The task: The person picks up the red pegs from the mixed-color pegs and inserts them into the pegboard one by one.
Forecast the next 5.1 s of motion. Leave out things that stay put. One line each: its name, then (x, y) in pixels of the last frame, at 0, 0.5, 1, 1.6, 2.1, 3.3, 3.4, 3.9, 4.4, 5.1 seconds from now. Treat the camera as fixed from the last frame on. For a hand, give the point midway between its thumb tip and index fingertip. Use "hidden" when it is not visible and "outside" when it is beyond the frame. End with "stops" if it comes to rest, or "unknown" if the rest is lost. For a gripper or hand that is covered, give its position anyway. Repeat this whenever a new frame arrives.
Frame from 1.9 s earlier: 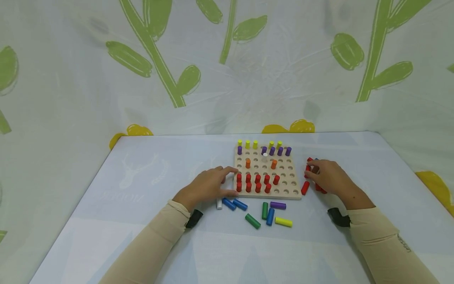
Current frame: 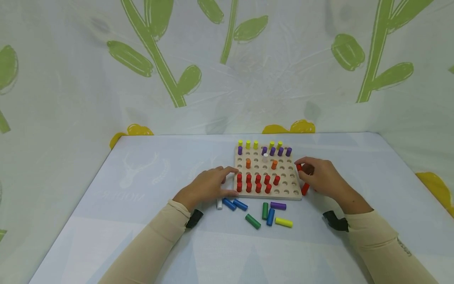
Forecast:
red peg: (299, 168) (293, 171) (287, 176) (281, 182) (279, 184) (279, 186) stops
right hand: (296, 170) (290, 173) (284, 177) (278, 182) (277, 186) (276, 189) (276, 189) (276, 190) stops

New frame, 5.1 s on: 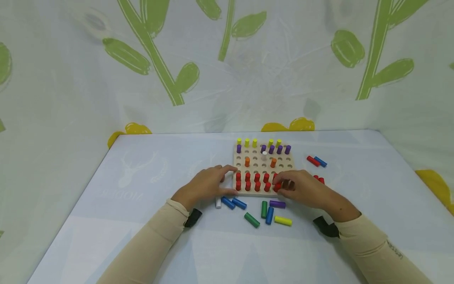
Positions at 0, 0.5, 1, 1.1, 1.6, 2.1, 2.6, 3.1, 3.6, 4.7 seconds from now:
right hand: (275, 191) (279, 186) (288, 175) (289, 173) (297, 167) (305, 163) (311, 161) (316, 162) (317, 163) (318, 165)

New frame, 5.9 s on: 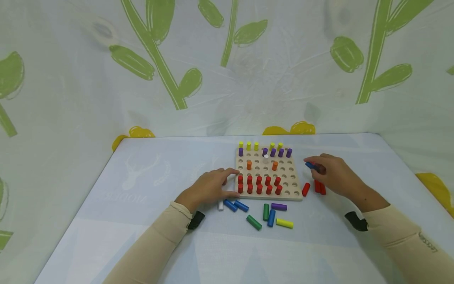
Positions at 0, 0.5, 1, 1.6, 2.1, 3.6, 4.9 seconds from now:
blue peg: (311, 166) (305, 168) (301, 169) (295, 170) (294, 172) (289, 180) (288, 180)
right hand: (307, 169) (302, 171) (297, 172) (291, 171) (291, 172) (289, 181) (288, 181)

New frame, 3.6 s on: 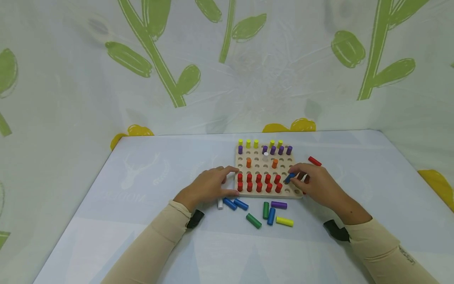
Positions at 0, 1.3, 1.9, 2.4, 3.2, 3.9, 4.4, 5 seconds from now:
right hand: (289, 179) (288, 179) (287, 180) (286, 181) (290, 177) (300, 169) (310, 166) (311, 164)

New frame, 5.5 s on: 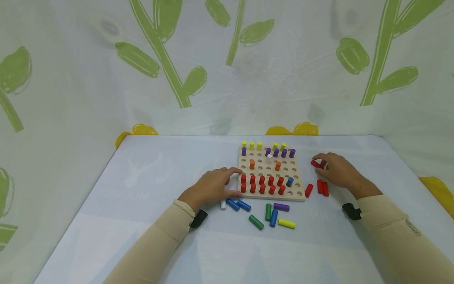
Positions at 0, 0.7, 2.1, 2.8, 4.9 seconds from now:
red peg: (317, 165) (315, 165) (308, 171) (306, 173) (293, 188)
right hand: (314, 168) (313, 169) (306, 173) (304, 175) (292, 190)

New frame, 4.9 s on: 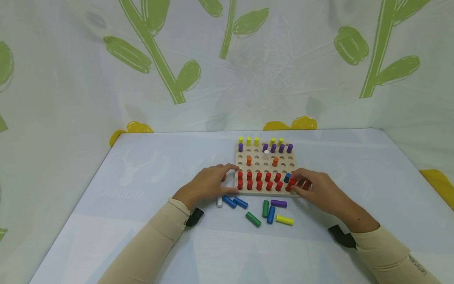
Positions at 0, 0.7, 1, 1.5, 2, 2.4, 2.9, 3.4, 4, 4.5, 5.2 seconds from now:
blue peg: (287, 177) (287, 177) (287, 177) (287, 177) (287, 177) (287, 177) (288, 178) (305, 172) (306, 177) stops
right hand: (290, 187) (290, 188) (290, 188) (289, 189) (288, 189) (289, 182) (287, 180) (305, 172) (304, 175) (307, 181) (307, 192)

